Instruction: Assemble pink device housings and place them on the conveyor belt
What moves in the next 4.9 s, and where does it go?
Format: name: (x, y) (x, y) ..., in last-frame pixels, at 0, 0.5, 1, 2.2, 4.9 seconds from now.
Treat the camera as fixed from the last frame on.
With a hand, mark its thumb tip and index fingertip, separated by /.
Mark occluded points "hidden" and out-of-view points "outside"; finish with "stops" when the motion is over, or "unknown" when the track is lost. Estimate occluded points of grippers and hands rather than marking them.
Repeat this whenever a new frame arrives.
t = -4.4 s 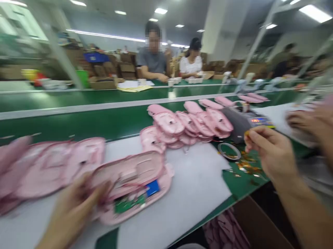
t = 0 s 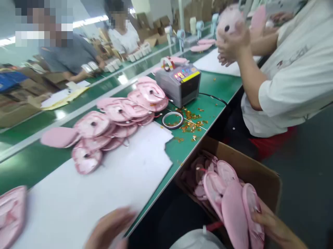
bunch of pink housing covers: (234, 204) outside outside outside hidden
right hand: (249, 211)/(239, 190) outside/(51, 246) (11, 203)/(20, 196) (52, 181)/(47, 170) outside

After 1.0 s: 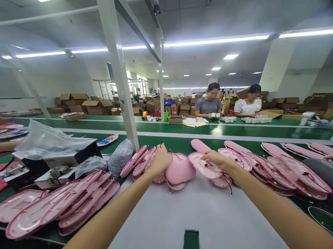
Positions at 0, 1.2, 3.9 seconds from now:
bunch of pink housing covers: (185, 168) (173, 169) hidden
left hand: (173, 154)/(166, 145) (162, 173)/(169, 172) unknown
right hand: (202, 158)/(202, 157) (206, 160)/(203, 153) (182, 168)/(170, 161)

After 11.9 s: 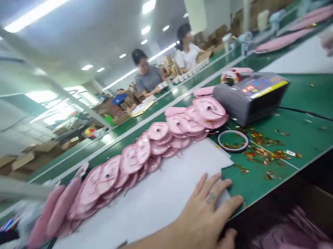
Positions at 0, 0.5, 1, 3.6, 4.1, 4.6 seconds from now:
bunch of pink housing covers: hidden outside (100, 186) hidden (103, 189) (103, 189)
pink housing base with circuit board and battery: hidden (39, 206) (39, 206) (66, 184) (111, 242) outside
left hand: (231, 235)/(242, 202) outside/(119, 230) (38, 220)/(46, 204) unknown

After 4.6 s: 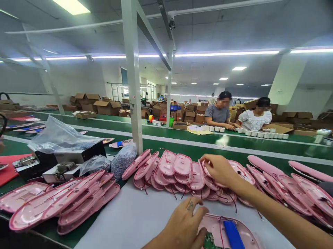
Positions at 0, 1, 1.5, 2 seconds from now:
pink housing cover with red wires: (212, 173) (237, 217) (224, 201) (221, 203)
left hand: (203, 232)/(209, 215) (195, 214)/(195, 216) (217, 217)/(219, 220) (209, 199)/(205, 192)
right hand: (205, 165)/(200, 166) (237, 194)/(228, 195) (236, 192)/(224, 184) (228, 190)/(220, 187)

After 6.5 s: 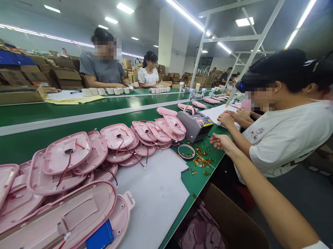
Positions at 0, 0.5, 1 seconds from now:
small piece of amber tape: hidden (208, 131) (142, 197)
right hand: (211, 135)/(211, 140) (208, 131)/(213, 130) (140, 191)/(134, 177)

